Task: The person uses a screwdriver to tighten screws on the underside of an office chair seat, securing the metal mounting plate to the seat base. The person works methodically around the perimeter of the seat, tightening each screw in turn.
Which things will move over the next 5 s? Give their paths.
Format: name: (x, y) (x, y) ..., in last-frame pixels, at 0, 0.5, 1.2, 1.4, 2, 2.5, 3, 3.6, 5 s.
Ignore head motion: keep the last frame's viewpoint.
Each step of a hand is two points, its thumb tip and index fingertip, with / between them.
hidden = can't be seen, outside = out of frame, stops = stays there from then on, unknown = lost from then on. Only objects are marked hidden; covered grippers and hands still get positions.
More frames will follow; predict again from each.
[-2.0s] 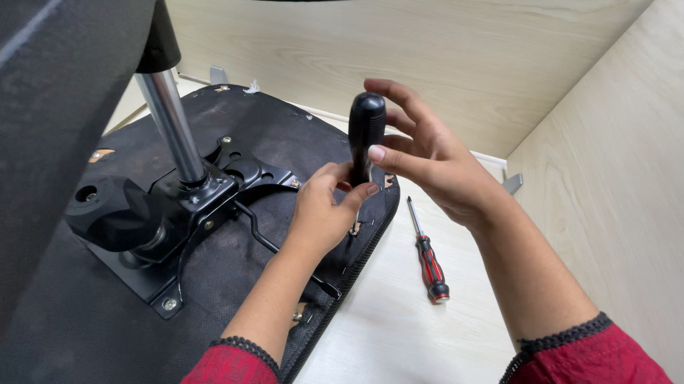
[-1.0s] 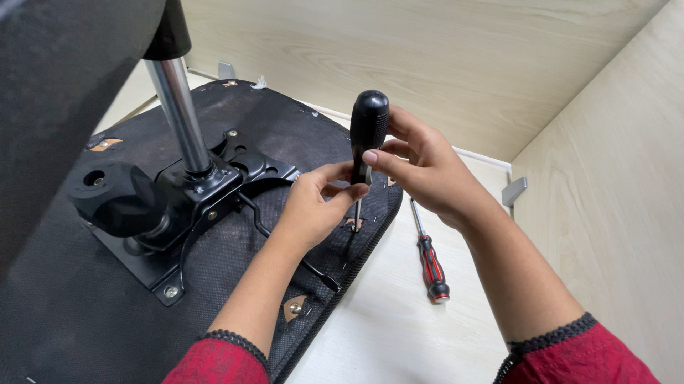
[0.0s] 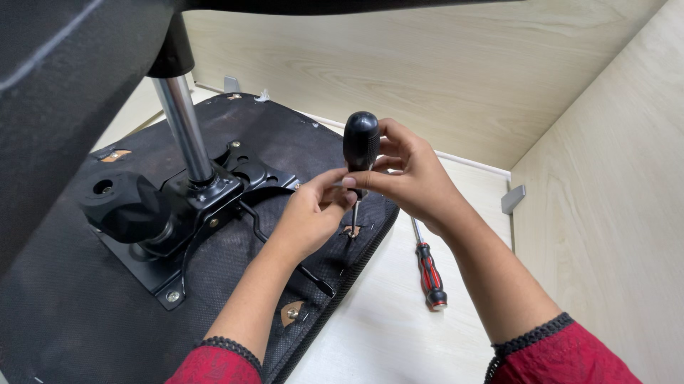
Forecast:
black-handled screwdriver: (359, 158) (363, 159) (379, 156) (389, 158) (396, 156) (401, 153) (398, 157) (394, 160) (384, 162)
silver screw: (353, 234) (351, 236) (351, 236) (350, 235) (352, 234) (353, 233) (354, 230) (355, 229) (366, 223)
left hand: (351, 199)/(356, 174) (363, 201)/(361, 187) (325, 186)/(342, 166) (321, 189)/(339, 174) (363, 197)/(371, 166) (390, 200)/(375, 182) (384, 207)/(372, 196) (384, 209)/(374, 186) (387, 207)/(377, 187)
right hand: (346, 183)/(354, 143) (342, 190)/(351, 146) (361, 189)/(369, 160) (364, 190)/(382, 172) (351, 174)/(387, 176) (370, 177)/(378, 153) (388, 183)/(380, 148) (368, 190)/(385, 155) (353, 169)/(381, 142)

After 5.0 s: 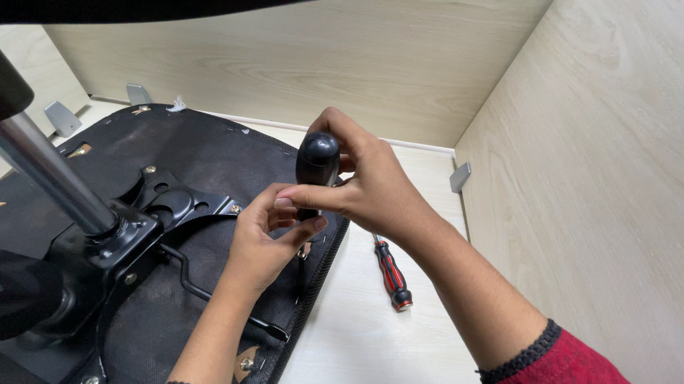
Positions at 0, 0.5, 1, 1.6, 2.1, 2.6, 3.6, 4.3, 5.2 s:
black-handled screwdriver: (315, 176) (301, 176) (309, 176) (307, 177) (303, 185) (304, 184) (316, 176) (314, 181) (300, 184)
left hand: (328, 223)/(315, 201) (322, 220)/(313, 197) (315, 222)/(320, 206) (318, 220)/(306, 207) (319, 228)/(305, 206) (317, 231)/(309, 210) (306, 214)/(312, 197) (317, 222)/(304, 202) (317, 221)/(306, 201)
right hand: (276, 194)/(306, 154) (294, 204)/(294, 144) (298, 201)/(287, 143) (278, 217)/(277, 135) (271, 207)/(300, 151) (280, 218)/(292, 164) (285, 200)/(319, 162) (279, 206)/(317, 167) (282, 226)/(287, 176)

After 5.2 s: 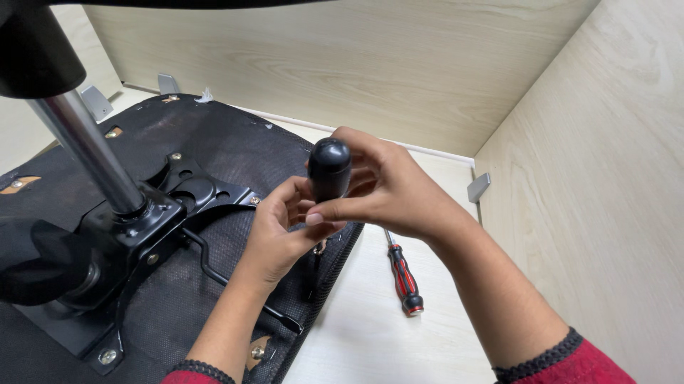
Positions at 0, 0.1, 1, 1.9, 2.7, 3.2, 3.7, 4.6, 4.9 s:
black-handled screwdriver: (328, 181) (317, 183) (326, 175) (330, 172) (379, 161) (384, 182) (324, 168) (404, 169) (392, 178)
left hand: (341, 219)/(331, 199) (342, 221)/(331, 200) (341, 220)/(337, 208) (330, 215)/(336, 199) (334, 237)/(342, 211) (350, 216)/(357, 230) (308, 200)/(311, 198) (314, 244)/(309, 233) (325, 246)/(317, 245)
right hand: (311, 221)/(317, 173) (301, 223)/(311, 179) (324, 212)/(309, 148) (322, 204)/(313, 154) (363, 152)/(379, 144) (387, 163)/(402, 151) (406, 224)/(404, 217) (411, 153)/(445, 131) (394, 168)/(433, 123)

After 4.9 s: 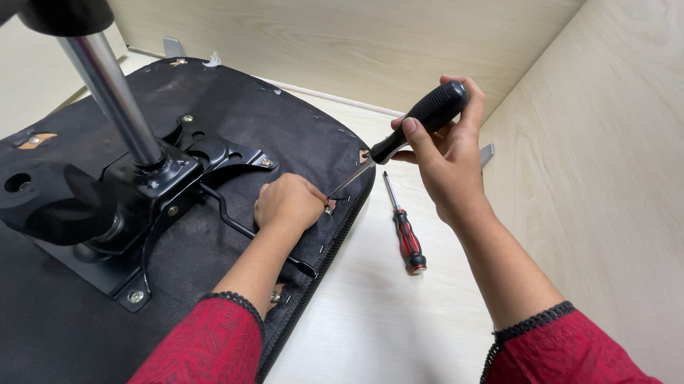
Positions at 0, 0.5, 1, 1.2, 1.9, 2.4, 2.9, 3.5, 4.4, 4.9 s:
black-handled screwdriver: (404, 132) (398, 131) (395, 133) (392, 132) (374, 122) (357, 117) (355, 121) (352, 117) (346, 116) (355, 120)
left hand: (334, 203)/(326, 203) (331, 204)/(322, 204) (332, 206)/(331, 204) (330, 206)/(330, 204) (333, 212)/(329, 204) (361, 188)/(342, 170) (358, 177)/(350, 173) (354, 177)/(351, 168) (348, 173)/(346, 151) (351, 174)/(342, 151)
right hand: (407, 121)/(447, 76) (385, 122)/(433, 84) (368, 116)/(431, 86) (381, 103)/(410, 92) (372, 109)/(376, 74) (332, 118)/(363, 86) (344, 119)/(340, 72) (341, 125)/(349, 93) (341, 140)/(342, 101) (340, 144)/(349, 105)

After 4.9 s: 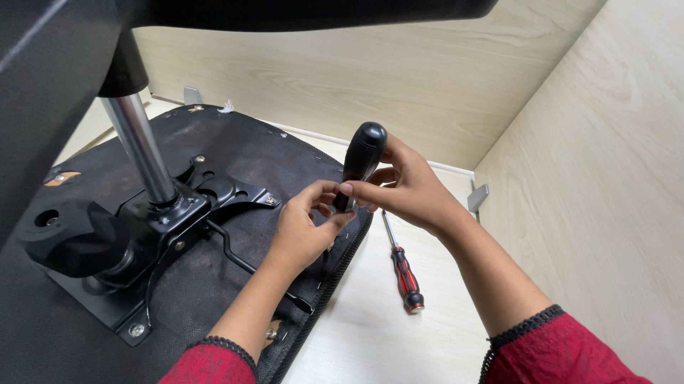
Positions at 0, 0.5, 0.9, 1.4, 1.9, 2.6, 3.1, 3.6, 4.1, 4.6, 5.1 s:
left hand: (354, 215)/(346, 194) (359, 212)/(343, 193) (353, 216)/(345, 194) (359, 206)/(341, 190) (355, 208)/(342, 193) (349, 200)/(341, 180) (327, 190)/(342, 186) (341, 193)/(346, 192) (361, 209)/(348, 188) stops
right hand: (343, 190)/(351, 155) (334, 194)/(340, 156) (332, 185)/(334, 152) (321, 175)/(355, 151) (332, 177)/(330, 138) (346, 156)/(342, 122) (341, 165)/(345, 129) (342, 160)/(348, 122) (338, 159)/(348, 123) (336, 159)/(346, 122) (333, 156)/(341, 121)

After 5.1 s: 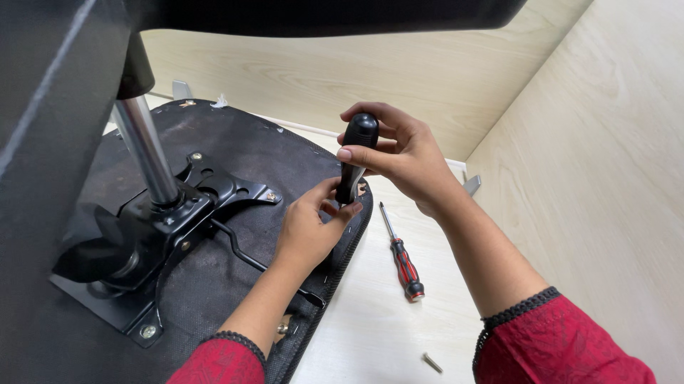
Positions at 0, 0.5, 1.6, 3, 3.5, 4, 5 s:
black-handled screwdriver: (355, 157) (384, 157) (422, 260) (428, 257) stops
silver screw: (432, 363) (432, 363) (432, 363) (461, 298) (405, 158) (384, 157) (385, 156)
left hand: (361, 207)/(348, 186) (368, 219)/(348, 182) (324, 283)/(330, 229) (351, 230)/(331, 210) (352, 227)/(353, 193) (356, 224)/(355, 189) (364, 189)/(362, 183)
right hand: (340, 155)/(345, 120) (387, 129)/(389, 106) (418, 250)/(423, 223) (422, 303)/(415, 297) (391, 174)/(385, 174) (369, 171)/(368, 172) (372, 184)/(368, 183)

